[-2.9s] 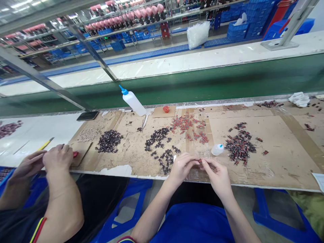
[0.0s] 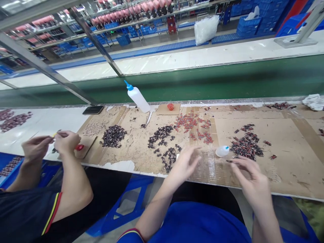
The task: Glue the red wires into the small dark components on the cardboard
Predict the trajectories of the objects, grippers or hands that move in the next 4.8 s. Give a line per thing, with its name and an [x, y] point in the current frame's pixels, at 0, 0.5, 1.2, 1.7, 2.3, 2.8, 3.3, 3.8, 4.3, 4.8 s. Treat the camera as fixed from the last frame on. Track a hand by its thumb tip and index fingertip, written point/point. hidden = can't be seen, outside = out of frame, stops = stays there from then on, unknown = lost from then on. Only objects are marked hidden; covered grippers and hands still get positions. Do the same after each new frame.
small glue bottle with blue tip: [222, 151] [221, 152] [224, 160] [220, 162] [219, 162] [226, 157] [226, 151] [223, 151] stops
small red wire piece: hidden hidden hidden hidden hidden hidden hidden [196, 149] [203, 157] [202, 161]
left hand: [199, 157]/[202, 150] [178, 147]/[183, 148] [197, 163]/[199, 162] [198, 163]/[199, 160] [198, 163]/[199, 160] [198, 163]/[199, 161] [192, 137]/[194, 137] [194, 149]/[196, 151] [201, 157]/[204, 157] [198, 161]/[202, 162]
right hand: [233, 165]/[230, 164] [216, 154]/[223, 152] [223, 158]/[223, 160] [217, 158]/[219, 166] [216, 158]/[218, 165] [224, 156]/[225, 157] [217, 150]/[233, 152] [220, 163]/[237, 162] [208, 158]/[205, 157] [207, 164]/[204, 160]

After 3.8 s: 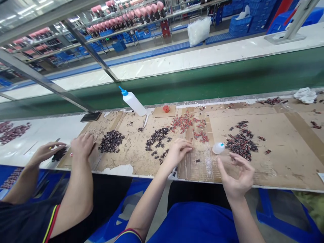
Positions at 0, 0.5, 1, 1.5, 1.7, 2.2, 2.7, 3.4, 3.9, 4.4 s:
small dark component: [197, 161] [200, 158] [201, 161] [200, 162] [201, 162] [201, 162] [200, 163] [211, 165] hidden hidden
small red wire piece: [193, 148] [200, 155] [199, 160] [199, 161] [200, 161] [201, 162] [200, 162] [211, 164] hidden hidden
left hand: [191, 149]/[193, 151] [197, 156]/[201, 155] [195, 160]/[200, 161] [195, 161]/[199, 163] [197, 162]/[200, 164] [200, 164]/[202, 164] [199, 165]/[202, 164] [210, 167]/[213, 165] [180, 152]/[178, 150] [189, 156]/[192, 157]
right hand: [216, 161]/[232, 159] [204, 156]/[201, 156] [203, 163]/[201, 159] [201, 163]/[200, 162] [201, 163]/[200, 163] [202, 164]/[201, 163] [202, 166]/[200, 163] [212, 166]/[210, 165] [228, 155]/[244, 143] [214, 155]/[223, 151]

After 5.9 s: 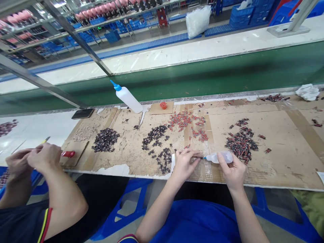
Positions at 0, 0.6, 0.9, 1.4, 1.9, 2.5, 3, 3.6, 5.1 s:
small glue bottle with blue tip: [219, 157] [219, 157] [223, 157] [215, 147] stops
small red wire piece: [187, 146] [187, 146] [187, 146] [189, 144] [202, 156] [200, 158] [200, 160] [202, 162] hidden
left hand: [199, 159]/[201, 154] [199, 159]/[201, 154] [198, 159]/[201, 155] [188, 148]/[189, 147] [199, 157]/[202, 159] [196, 158]/[200, 158] [198, 160]/[203, 161] [200, 163]/[204, 164] [176, 151]/[178, 149]
right hand: [218, 154]/[219, 160] [217, 154]/[218, 160] [224, 153]/[224, 157] [209, 149]/[221, 142] [203, 162]/[204, 159] [206, 162]/[203, 158] [204, 164]/[202, 161] [204, 164]/[201, 162] [213, 153]/[220, 143]

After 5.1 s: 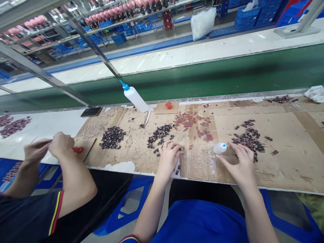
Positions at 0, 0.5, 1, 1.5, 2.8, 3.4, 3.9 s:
small glue bottle with blue tip: [220, 148] [227, 150] [223, 157] [218, 158] [222, 147] [224, 150] [224, 150]
small red wire piece: [191, 147] [191, 147] [191, 147] [191, 147] [190, 147] [199, 155] [200, 155]
left hand: [180, 151]/[182, 149] [193, 156]/[195, 155] [196, 160]/[199, 148] [197, 160]/[198, 148] [186, 149]/[188, 149] [199, 154]/[201, 156] [196, 158]/[200, 155]
right hand: [218, 154]/[225, 144] [222, 156]/[228, 154] [218, 155]/[220, 158] [215, 155]/[219, 162] [216, 150]/[228, 149] [207, 165]/[209, 159] [209, 161]/[207, 160]

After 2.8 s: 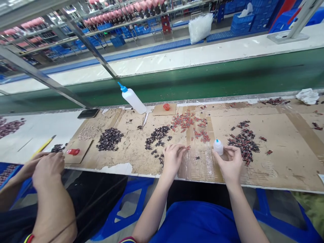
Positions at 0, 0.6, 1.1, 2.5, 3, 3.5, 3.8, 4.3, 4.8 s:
small dark component: [197, 158] [197, 158] [197, 158] [203, 162] [202, 162] [202, 162] [201, 163] [210, 165] [237, 159]
small red wire piece: [188, 148] [196, 155] [197, 156] [202, 161] [201, 161] [202, 162] [201, 163] [210, 165] [237, 159]
left hand: [183, 150]/[185, 149] [196, 154]/[199, 156] [194, 158]/[197, 156] [203, 164]/[206, 164] [199, 163]/[204, 163] [199, 166]/[203, 164] [198, 166]/[202, 165] [207, 168]/[212, 166] [183, 150]/[184, 148]
right hand: [213, 151]/[224, 150] [204, 165]/[206, 159] [206, 161]/[204, 160] [206, 164]/[203, 164] [204, 164]/[201, 164] [205, 165]/[201, 165] [204, 166]/[202, 161] [213, 168]/[210, 166] [237, 160]/[239, 155]

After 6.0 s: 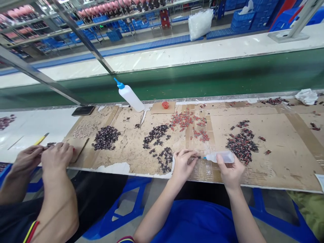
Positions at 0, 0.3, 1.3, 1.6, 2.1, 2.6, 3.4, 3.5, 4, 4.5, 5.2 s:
small glue bottle with blue tip: [221, 157] [216, 156] [222, 156] [220, 148] [217, 148] stops
small red wire piece: hidden hidden hidden [187, 150] [191, 151] [191, 151] [198, 155] [198, 155] [202, 157] stops
left hand: [195, 159]/[198, 155] [196, 159]/[198, 155] [195, 159]/[198, 155] [182, 151]/[182, 149] [185, 151]/[189, 153] [187, 152]/[191, 154] [195, 157]/[198, 156] [196, 157]/[200, 157] [200, 159]/[204, 158] stops
right hand: [216, 154]/[218, 158] [213, 154]/[216, 160] [220, 153]/[220, 155] [213, 151]/[226, 148] [213, 152]/[228, 143] [203, 162]/[203, 160] [206, 160]/[203, 157] [206, 159]/[203, 158] [205, 160]/[203, 159] [206, 161]/[203, 160] [205, 163]/[203, 160]

